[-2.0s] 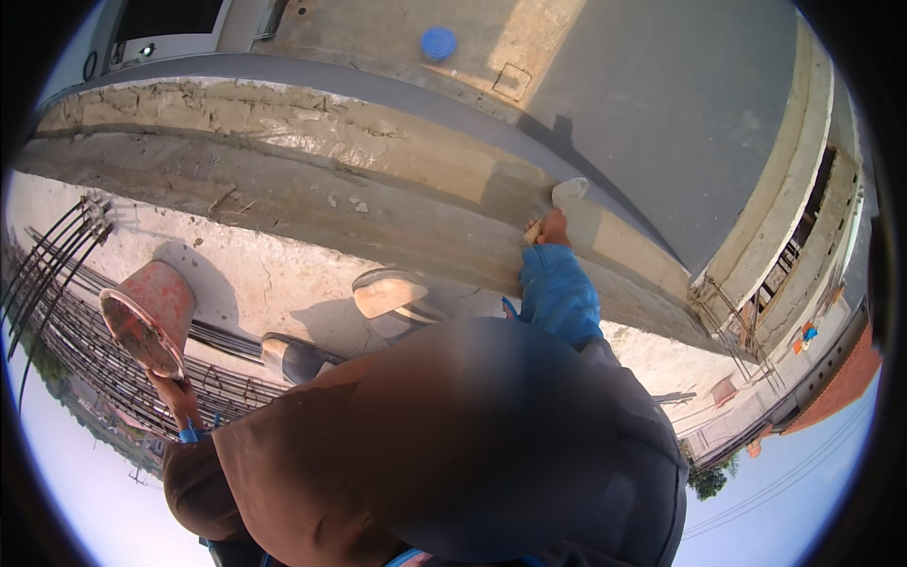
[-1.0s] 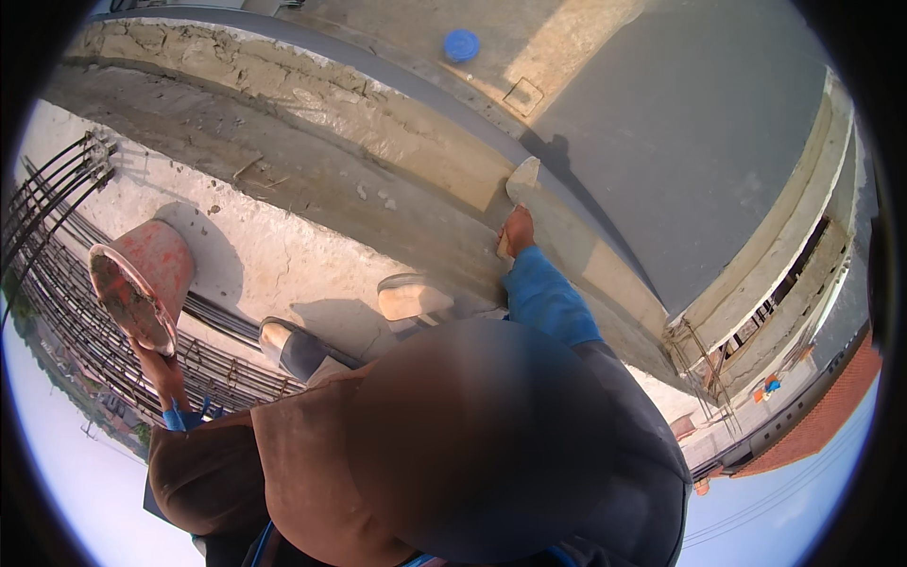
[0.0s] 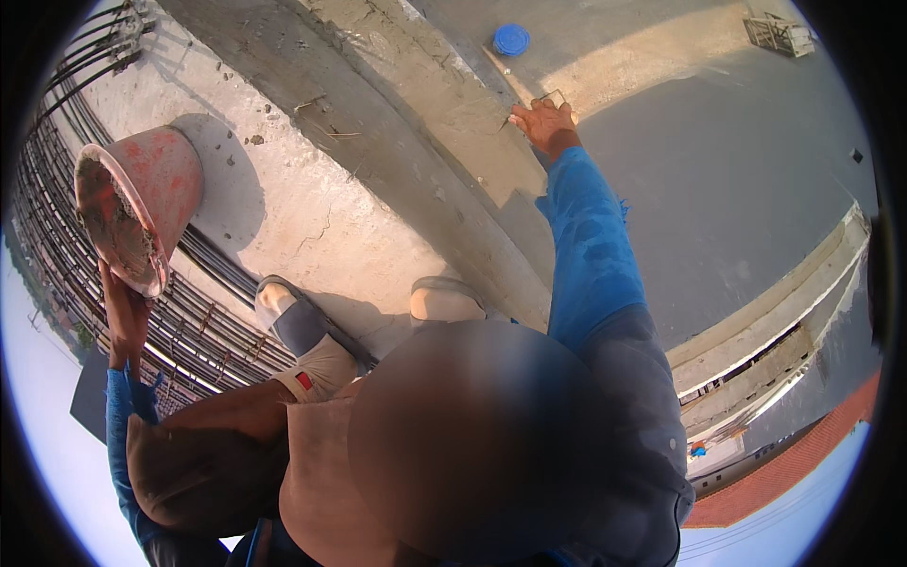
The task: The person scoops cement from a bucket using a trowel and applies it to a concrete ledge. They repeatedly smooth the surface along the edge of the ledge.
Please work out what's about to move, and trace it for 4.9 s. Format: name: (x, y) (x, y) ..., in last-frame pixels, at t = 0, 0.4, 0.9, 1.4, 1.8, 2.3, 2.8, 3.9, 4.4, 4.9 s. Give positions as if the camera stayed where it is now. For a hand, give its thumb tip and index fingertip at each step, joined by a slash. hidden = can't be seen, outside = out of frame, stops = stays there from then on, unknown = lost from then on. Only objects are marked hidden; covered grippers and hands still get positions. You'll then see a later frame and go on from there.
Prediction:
metal trowel with wooden handle: (486, 116) (474, 114) (544, 175) (496, 142) (299, 87) (160, 201) (158, 190) (557, 50) (493, 70) (455, 67)
red plastic cement bucket: (136, 207) (143, 203) (141, 200) (145, 178) (142, 178) (128, 206) (118, 222) (147, 182) stops
left hand: (110, 254)/(133, 235) (109, 260)/(132, 240) (105, 260)/(123, 236) (104, 252)/(120, 221) (87, 251)/(102, 219) (82, 240)/(103, 202) (79, 250)/(98, 209) (102, 235)/(112, 213) stops
right hand: (517, 118)/(522, 113) (504, 127)/(508, 129) (550, 212)/(556, 204) (503, 170)/(519, 159) (382, 171)/(376, 106) (229, 224)/(196, 186) (220, 262)/(219, 219) (530, 116)/(540, 102) (492, 103)/(497, 104) (475, 70)/(471, 80)

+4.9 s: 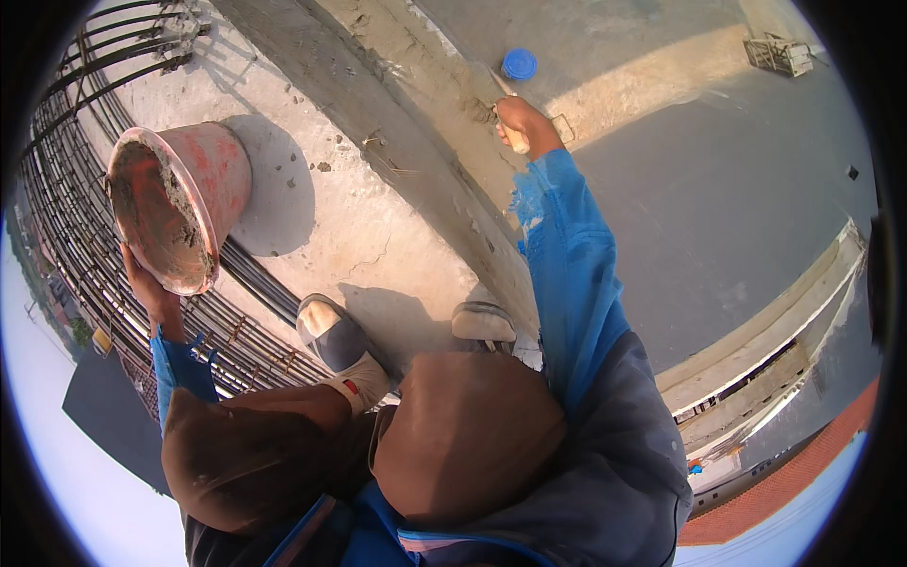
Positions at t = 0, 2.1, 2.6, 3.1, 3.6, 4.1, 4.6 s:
metal trowel with wooden handle: (479, 105) (467, 101) (512, 156) (482, 115) (507, 160) (477, 135) (484, 120)
right hand: (498, 109)/(493, 118) (472, 137)/(474, 132) (508, 177)/(500, 181) (479, 149)/(475, 150) (503, 186)/(503, 190) (488, 167)/(495, 170) (491, 153)/(496, 157)

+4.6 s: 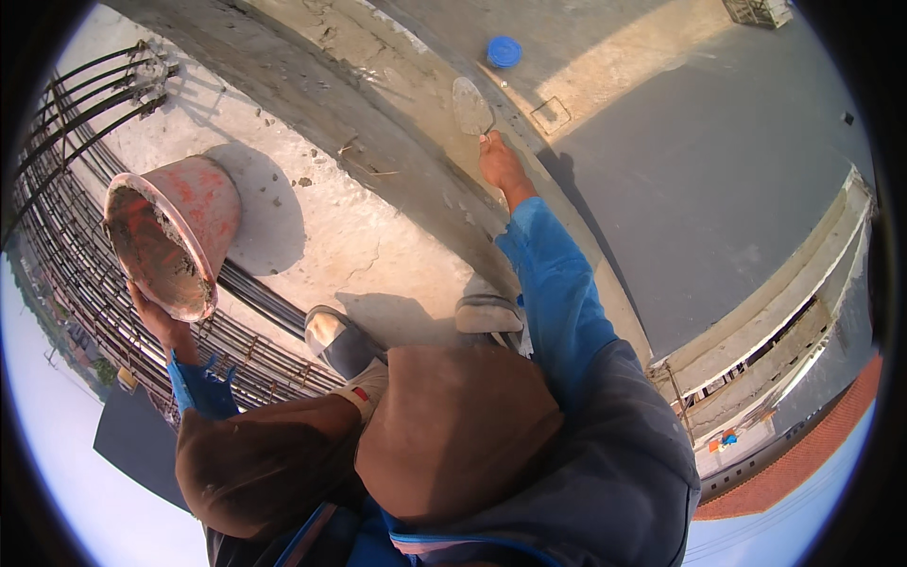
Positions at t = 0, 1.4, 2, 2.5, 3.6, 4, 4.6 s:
metal trowel with wooden handle: (473, 111) (459, 112) (491, 185) (566, 205) (521, 178) (413, 66) (526, 215)
red plastic cement bucket: (170, 237) (155, 224) (153, 215) (158, 215) (168, 231) (178, 233) (168, 233)
left hand: (134, 285)/(142, 266) (131, 273)/(136, 252) (132, 267)/(130, 249) (134, 271)/(136, 252) (133, 284)/(142, 263) stops
right hand: (484, 142)/(491, 147) (472, 145)/(478, 143) (513, 211)/(517, 205) (555, 227)/(558, 227) (549, 177)/(541, 171) (448, 65)/(453, 62) (555, 230)/(559, 224)

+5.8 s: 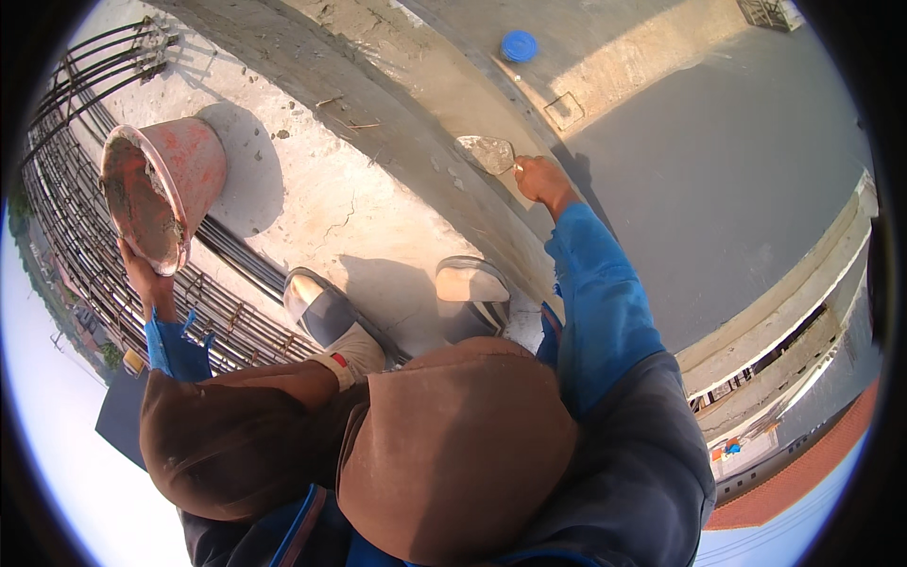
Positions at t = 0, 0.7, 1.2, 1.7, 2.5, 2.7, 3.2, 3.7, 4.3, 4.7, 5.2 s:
metal trowel with wooden handle: (490, 155) (570, 188) (442, 63) (541, 207) (571, 212) (518, 151) (414, 74) (194, 129) (189, 182) (215, 183) (152, 155)
red plastic cement bucket: (159, 190) (158, 170) (159, 184) (154, 187) (152, 171) (157, 163) (167, 156) (173, 160) (154, 170) (143, 187) (152, 190)
left hand: (126, 235)/(138, 215) (123, 225)/(136, 209) (126, 233)/(140, 216) (123, 238)/(135, 220) (120, 233)/(130, 215) (118, 224)/(124, 205) (107, 218)/(123, 195) (112, 190)/(130, 165) (109, 177)/(128, 154) (105, 191)/(121, 162) (115, 218)/(130, 188)
right hand: (519, 171)/(522, 163) (594, 197)/(587, 193) (477, 63)/(476, 54) (562, 226)/(564, 221) (539, 196)/(530, 193) (497, 131)/(483, 130) (434, 123)/(441, 110) (259, 150)/(254, 123) (189, 189)/(195, 150) (217, 204)/(245, 173) (200, 199)/(198, 160)

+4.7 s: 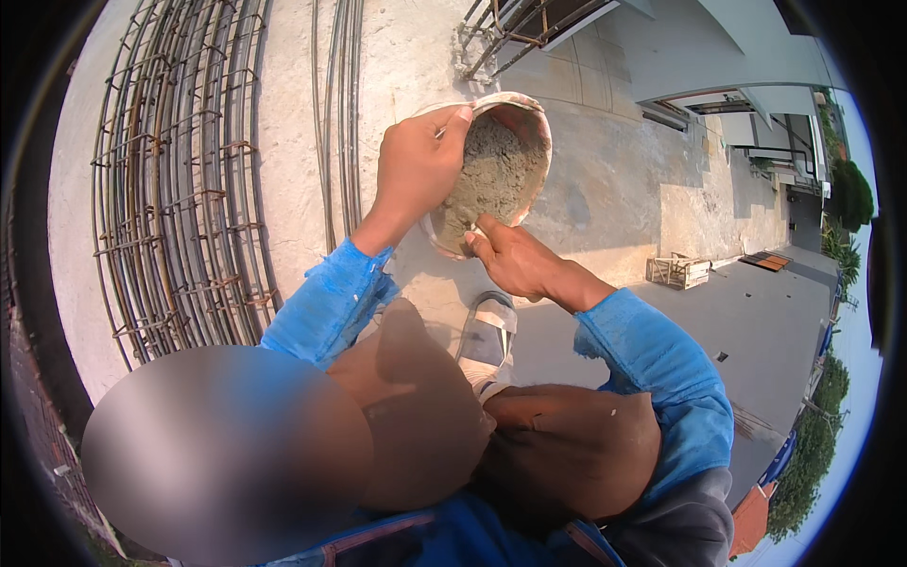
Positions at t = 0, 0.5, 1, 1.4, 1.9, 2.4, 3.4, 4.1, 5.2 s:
metal trowel with wooden handle: (465, 215) (493, 159) (519, 183) (450, 206) (560, 221) (568, 207) (468, 200) (471, 183) (486, 134)
red plastic cement bucket: (488, 170) (460, 167) (481, 183) (478, 178) (369, 152) (331, 167) (327, 191) stops
left hand: (460, 111)/(461, 112) (404, 118)/(411, 117) (448, 137)/(443, 128) (429, 139)/(425, 129) (295, 122)/(311, 133) (265, 131)/(282, 137) (262, 141)/(276, 146) (252, 150)/(268, 150) (253, 147)/(267, 147)
right hand: (479, 237)/(489, 236) (518, 237)/(520, 214) (540, 242)/(548, 233) (464, 242)/(461, 254) (573, 262)/(558, 275) (554, 236)/(551, 235) (480, 210)/(479, 225) (483, 202)/(485, 208) (495, 143)/(491, 162)

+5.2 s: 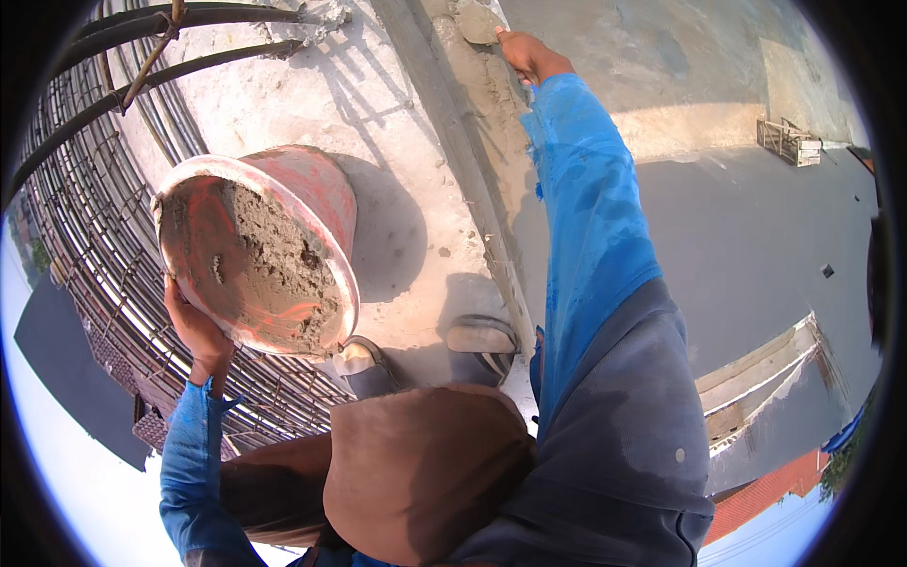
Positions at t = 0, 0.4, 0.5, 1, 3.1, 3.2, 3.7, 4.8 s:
metal trowel with wooden handle: (479, 26) (483, 116) (491, 138) (522, 248) (462, 41) (461, 51) (487, 130) (448, 49)
red plastic cement bucket: (259, 249) (259, 254) (257, 254) (240, 235) (269, 251) (268, 253) (255, 246) (253, 238)
right hand: (494, 36)/(504, 60) (511, 121)/(515, 126) (518, 143)/(524, 150) (543, 266)/(547, 269) (488, 46)/(501, 55) (487, 58)/(500, 67) (509, 136)/(521, 149) (463, 67)/(473, 73)

